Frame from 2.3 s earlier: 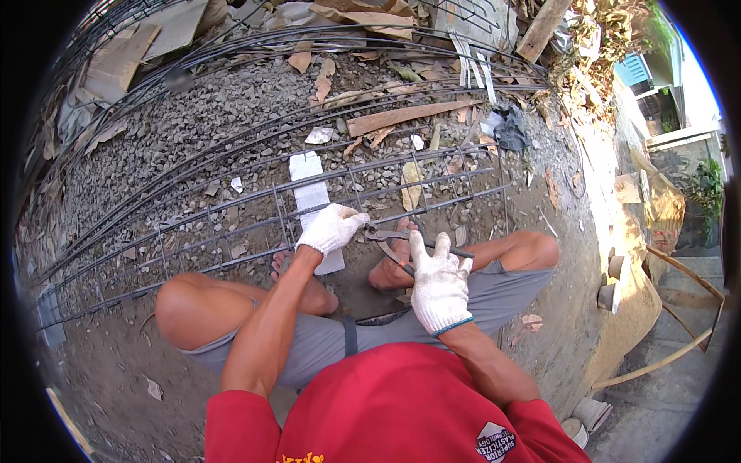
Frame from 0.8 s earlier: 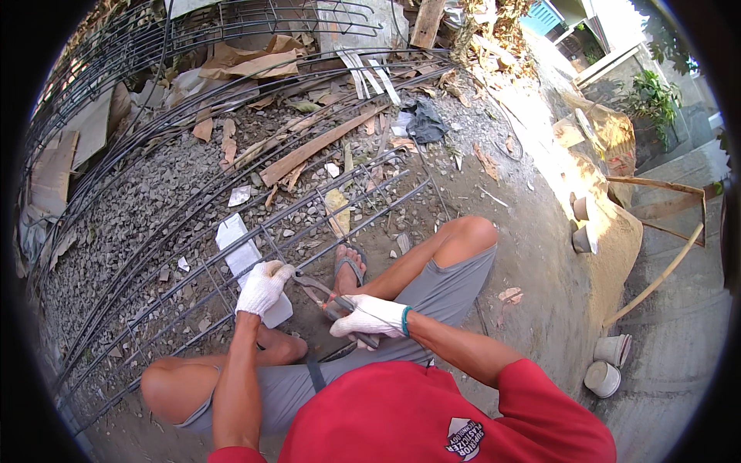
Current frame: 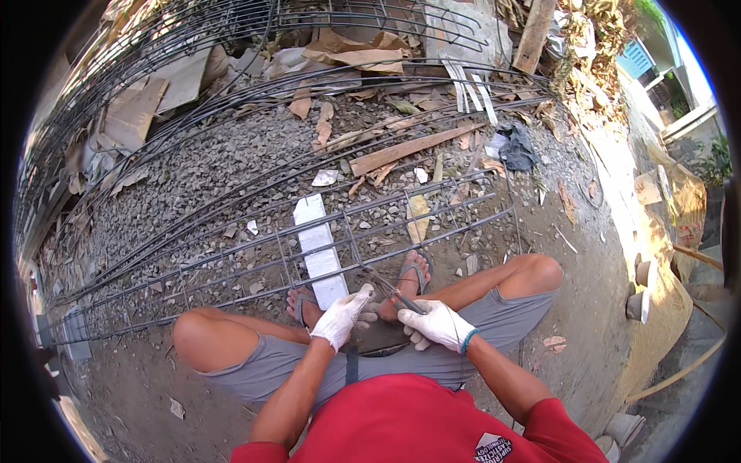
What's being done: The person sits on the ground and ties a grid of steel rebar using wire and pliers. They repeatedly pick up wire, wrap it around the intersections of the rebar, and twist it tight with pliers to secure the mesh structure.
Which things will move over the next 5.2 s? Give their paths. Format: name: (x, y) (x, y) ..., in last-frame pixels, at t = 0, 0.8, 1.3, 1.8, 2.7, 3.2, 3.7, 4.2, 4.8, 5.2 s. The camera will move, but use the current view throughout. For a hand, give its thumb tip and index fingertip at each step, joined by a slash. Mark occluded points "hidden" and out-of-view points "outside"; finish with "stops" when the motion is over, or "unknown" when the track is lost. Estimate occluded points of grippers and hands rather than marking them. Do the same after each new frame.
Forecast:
metal pliers: (395, 294) (411, 303) (419, 307) (407, 321) (379, 313) stops
long steel rebar rod: (518, 237) (518, 237) (518, 237) (518, 237) (518, 237) (518, 237) (531, 278) (559, 280) (591, 249) (580, 243)
left hand: (364, 287)/(370, 297) (392, 257)/(405, 260) (411, 256)/(410, 267) (394, 306)/(389, 312) (299, 279)/(302, 265) (213, 250)/(218, 231) (131, 234)/(134, 214) (190, 197)/(207, 186) (289, 246)/(302, 247) (359, 278)/(361, 279)
right hand: (398, 314)/(401, 322) (415, 310)/(412, 317) (415, 313)/(415, 312) (410, 330)/(404, 320) (577, 296)/(557, 278) (511, 327)/(521, 329) (519, 316)/(525, 318) (546, 333)/(541, 336) (602, 306)/(606, 312) (612, 298)/(611, 296)

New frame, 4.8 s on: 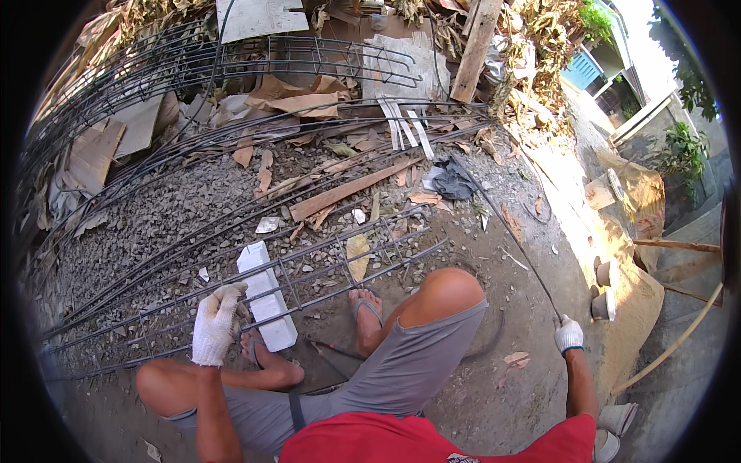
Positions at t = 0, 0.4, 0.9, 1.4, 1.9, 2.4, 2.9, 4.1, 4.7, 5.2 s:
long steel rebar rod: (533, 269) (521, 259) (494, 252) (486, 238) (435, 246) (423, 229) (371, 249) (341, 248) (331, 261) (334, 258)
left hand: (234, 291)/(246, 292) (299, 319)/(303, 319) (311, 312)/(313, 312) (300, 306)/(308, 315) (297, 302)/(308, 311) (248, 327)/(262, 328) (286, 298)/(283, 294) (271, 291)/(263, 292) (268, 297)/(261, 295) (270, 298)/(254, 291)
right hand: (556, 319)/(562, 324) (567, 309)/(566, 308) (560, 275)/(558, 275) (564, 243)/(561, 244) (512, 207)/(512, 208) (499, 185)/(500, 186) (477, 214)/(476, 214) (442, 216)/(449, 217) (470, 219)/(467, 213) (455, 220)/(449, 215)

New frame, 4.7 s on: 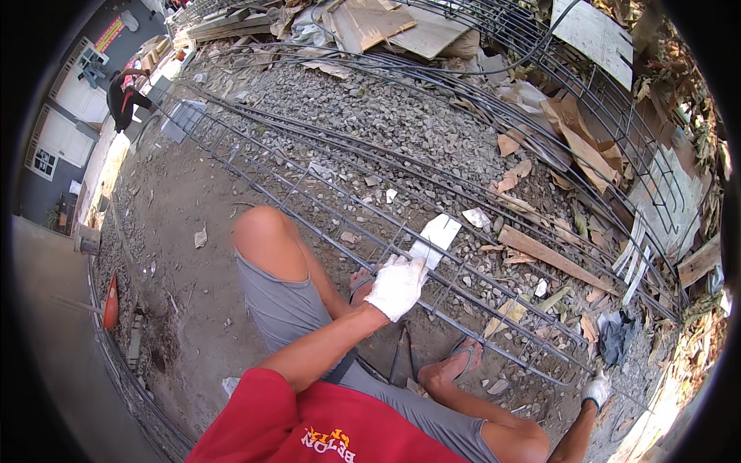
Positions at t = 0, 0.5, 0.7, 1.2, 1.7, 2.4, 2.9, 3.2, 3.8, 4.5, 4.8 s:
long steel rebar rod: (498, 316) (499, 319) (500, 318) (498, 321) (496, 320) (501, 318) (489, 313) (488, 313) (485, 309) (475, 301) (468, 297)
left hand: (421, 272)/(418, 264) (422, 275)/(416, 256) (429, 273)/(422, 257) (442, 286)/(440, 273) (434, 283)/(425, 273) (430, 268)/(410, 274) (430, 267)/(409, 271) (431, 262)/(411, 266) (436, 260)/(417, 262) (435, 258)/(418, 262) (432, 254)/(418, 258)
right hand: (592, 381)/(596, 374) (585, 371)/(587, 363) (587, 371)/(588, 363) (571, 373)/(577, 365) (580, 386)/(584, 383) (591, 388)/(594, 384) (579, 389)/(584, 383) (598, 382)/(599, 378) (581, 372)/(590, 362) (578, 371)/(589, 358) (587, 374)/(595, 361)

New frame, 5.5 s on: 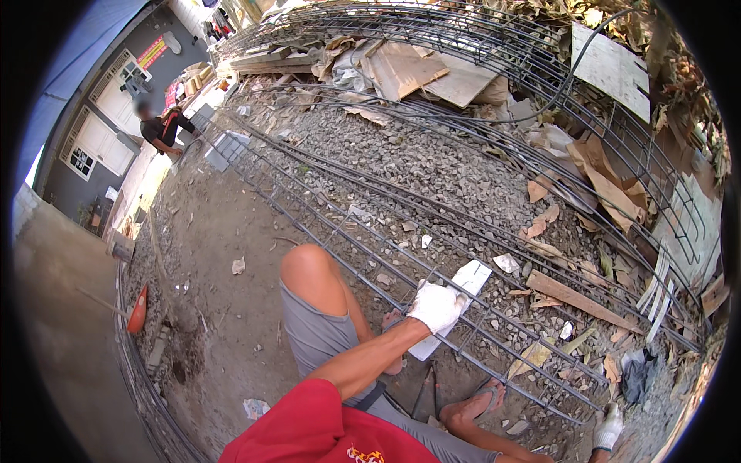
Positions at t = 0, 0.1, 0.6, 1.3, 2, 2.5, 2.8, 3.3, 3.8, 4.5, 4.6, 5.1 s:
long steel rebar rod: (492, 339) (491, 339) (494, 338) (497, 337) (487, 336) (502, 342) (514, 354) (491, 339) (491, 339) (495, 335) stops
thin piece of tie wire: hidden hidden hidden hidden hidden hidden hidden (515, 385) (524, 405) (649, 426) (652, 445) (652, 436)
left hand: (464, 300)/(448, 300) (462, 301)/(446, 303) (461, 295)/(446, 301) (466, 293)/(450, 299) (453, 291)/(439, 296) (453, 306)/(441, 304) (452, 307)/(445, 305) (514, 381)/(505, 397) (505, 422)/(509, 421) (544, 366)/(542, 359) (544, 368)/(542, 361) (548, 372)/(549, 365)
right hand: (602, 416)/(610, 409) (600, 418)/(608, 411) (612, 415)/(618, 412) (618, 402)/(617, 401) (602, 395)/(599, 394) (601, 397)/(592, 395) (602, 400)/(586, 397) (592, 402)/(592, 387) (565, 394)/(553, 378) (645, 437)/(647, 434) (647, 450)/(648, 448) (643, 446)/(644, 441)

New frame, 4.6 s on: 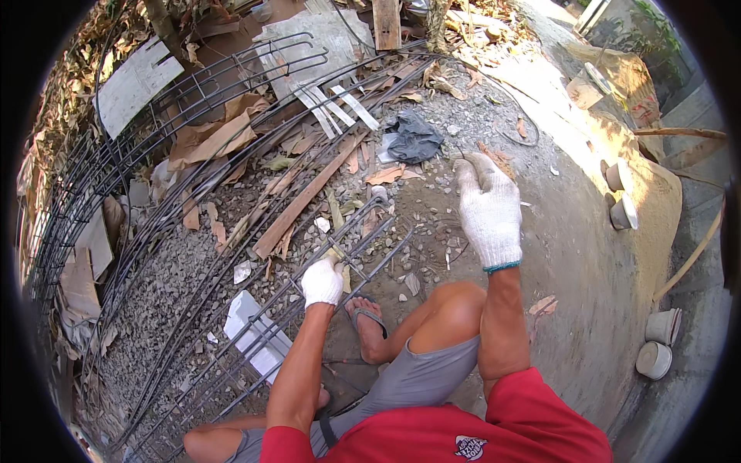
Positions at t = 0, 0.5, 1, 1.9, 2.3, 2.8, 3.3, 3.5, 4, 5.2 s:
long steel rebar rod: (296, 306) (291, 306) (289, 313) (288, 316) (288, 318) (288, 318) (286, 320) (286, 320) (290, 319) (288, 314)
thin piece of tie wire: (462, 155) (450, 153) (519, 140) (342, 249) (347, 246) (351, 254) (345, 249) (345, 248) (351, 254) hidden
left hand: (340, 265)/(335, 264) (340, 266)/(338, 260) (350, 258)/(348, 264) (348, 252)/(350, 258) (350, 251)/(352, 260) (349, 253)/(349, 262) (347, 252)/(351, 263) (347, 251)/(352, 263) (350, 246)/(354, 258) (358, 249)/(355, 253)
right hand: (461, 165)/(465, 158) (456, 168)/(454, 164) (526, 156)/(532, 142) (353, 245)/(354, 241) (358, 247)/(363, 244) (358, 259)/(357, 260) (372, 262)/(362, 246) (370, 258)/(363, 246) (362, 260)/(361, 252) (354, 300)/(361, 289)

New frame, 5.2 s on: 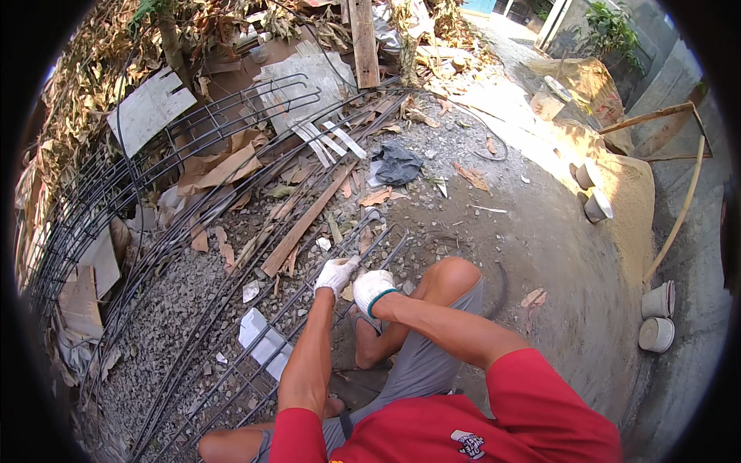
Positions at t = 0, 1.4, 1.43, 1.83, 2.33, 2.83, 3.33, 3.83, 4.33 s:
long steel rebar rod: (300, 322) (303, 307) (304, 307) (300, 307) (282, 336) stops
thin piece of tie wire: hidden hidden hidden hidden (346, 258) (352, 250) (324, 266) (324, 245) (347, 256)
left hand: (360, 256)/(356, 263) (348, 261)/(348, 273) (349, 261)/(350, 272) (344, 268)/(346, 274) (338, 261)/(340, 259) (346, 251)/(354, 246) (323, 271)/(322, 255) (324, 237)/(323, 230) (344, 259)/(338, 255)
right hand: (360, 302)/(366, 292) (353, 300)/(350, 297) (351, 300)/(350, 297) (347, 300)/(349, 298) (351, 266)/(352, 265) (338, 278)/(339, 281) (325, 262)/(324, 271) (325, 265)/(322, 249) (359, 254)/(354, 252)

